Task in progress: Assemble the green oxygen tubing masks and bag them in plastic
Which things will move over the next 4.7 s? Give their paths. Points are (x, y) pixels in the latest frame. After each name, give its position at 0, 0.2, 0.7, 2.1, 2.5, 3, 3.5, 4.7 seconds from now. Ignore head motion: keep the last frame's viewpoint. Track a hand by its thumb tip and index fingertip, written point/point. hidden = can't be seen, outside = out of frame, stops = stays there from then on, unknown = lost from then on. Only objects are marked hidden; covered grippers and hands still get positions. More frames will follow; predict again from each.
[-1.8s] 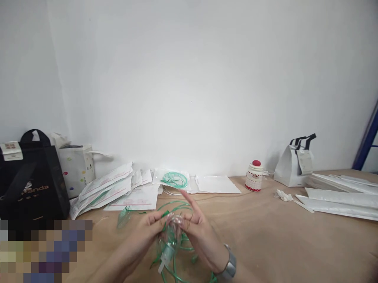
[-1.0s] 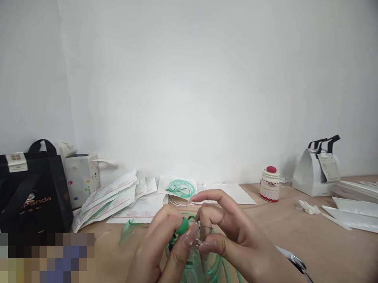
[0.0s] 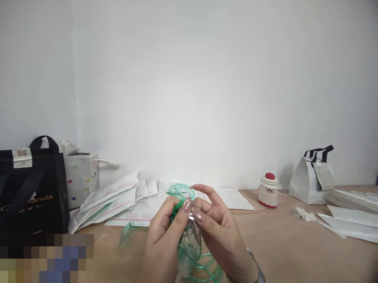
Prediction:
clear oxygen mask with green strap: (190, 236) (200, 230) (191, 223) (194, 240) (194, 236) (190, 231) (196, 236) (196, 239)
left hand: (190, 201)/(190, 204) (186, 198)/(190, 197) (181, 198)/(181, 195) (195, 208)/(195, 229) (191, 209)/(192, 219) (192, 206)/(192, 214) (189, 213)/(192, 221) (197, 218)/(197, 224)
right hand: (196, 207)/(193, 188) (204, 203)/(202, 179) (195, 199)/(202, 188) (201, 216)/(213, 231) (201, 207)/(210, 232) (201, 202)/(206, 227) (207, 206)/(213, 235) (215, 206)/(208, 229)

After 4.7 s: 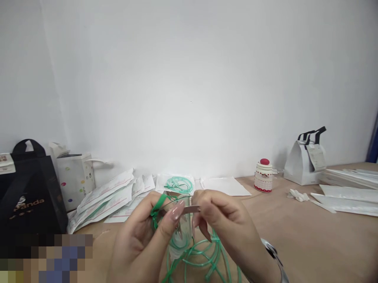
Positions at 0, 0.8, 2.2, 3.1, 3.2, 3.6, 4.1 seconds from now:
clear oxygen mask with green strap: (181, 229) (193, 233) (193, 234) (193, 237) (195, 237) (195, 241) (191, 236)
left hand: (182, 208)/(183, 213) (187, 212)/(183, 185) (192, 223)/(188, 231) (191, 222)/(186, 232) (193, 221)/(187, 235) (189, 217)/(187, 226) (188, 210)/(194, 202)
right hand: (200, 194)/(195, 217) (197, 191)/(204, 208) (195, 196)/(202, 214) (194, 204)/(203, 225) (195, 205)/(204, 226) (190, 199)/(195, 220) (186, 196)/(187, 213)

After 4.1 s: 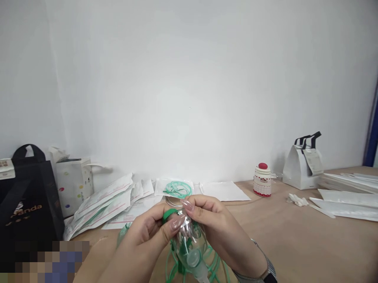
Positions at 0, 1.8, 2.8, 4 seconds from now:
clear oxygen mask with green strap: (188, 242) outside outside outside
left hand: (185, 216)/(191, 208) outside outside outside
right hand: (184, 202)/(185, 219) outside outside outside

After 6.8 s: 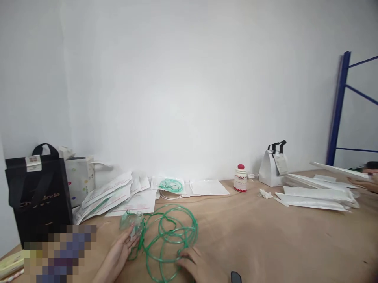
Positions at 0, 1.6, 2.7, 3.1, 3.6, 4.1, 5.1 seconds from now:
clear oxygen mask with green strap: (132, 228) hidden (140, 232) stops
large green tubing coil: hidden (196, 210) (188, 262) (197, 260) (197, 266) (198, 262) (196, 248)
small green tubing coil: (178, 225) (203, 201) (206, 213) stops

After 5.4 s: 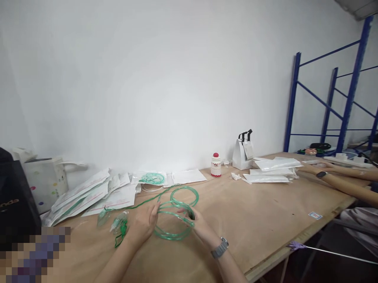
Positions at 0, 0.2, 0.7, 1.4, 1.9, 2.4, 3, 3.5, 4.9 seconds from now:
clear oxygen mask with green strap: (119, 224) (119, 224) (119, 224) (119, 224) (119, 224) (121, 220) (132, 224) (143, 219) (147, 219)
large green tubing coil: (173, 222) (175, 222) (168, 236) (162, 250) (160, 237) (159, 242) (153, 249) (145, 257) (164, 245)
left hand: (155, 214)/(160, 204) (158, 209)/(160, 197) (154, 209)/(156, 207) (158, 206)/(156, 218) (111, 206)/(108, 215) (126, 214)/(122, 217) (137, 214)/(134, 214) (140, 203)/(145, 209) (147, 212)/(149, 215)
right hand: (179, 215)/(179, 212) (180, 227)/(179, 223) (188, 213)/(182, 224) (179, 208)/(177, 221) (164, 204)/(168, 210) (163, 209)/(171, 214) (160, 212)/(163, 221) (148, 225)/(150, 230) (162, 216)/(161, 221)

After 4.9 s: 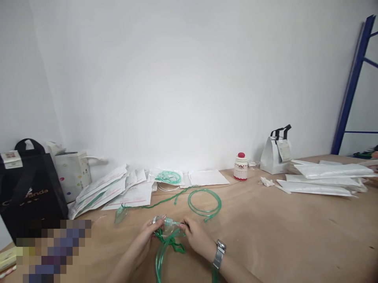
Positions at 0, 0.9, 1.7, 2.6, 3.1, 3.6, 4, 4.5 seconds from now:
clear oxygen mask with green strap: (164, 225) (165, 237) (163, 232) (163, 234) (157, 226) (161, 226) (170, 184) (176, 205)
large green tubing coil: (183, 261) (193, 269) (180, 264) (180, 265) (204, 264) (199, 256) (186, 223) (172, 236)
left hand: (164, 218)/(166, 221) (170, 234)/(174, 235) (170, 237)/(167, 238) (173, 233)/(173, 233) (165, 232)/(163, 225) (163, 230)/(163, 225) (168, 229)/(164, 218) (164, 221)/(163, 235)
right hand: (181, 224)/(179, 230) (180, 230)/(175, 233) (180, 227)/(177, 236) (180, 227)/(178, 237) (174, 242)/(174, 227) (180, 223)/(175, 219) (185, 195)/(183, 191) (187, 214)/(184, 214)

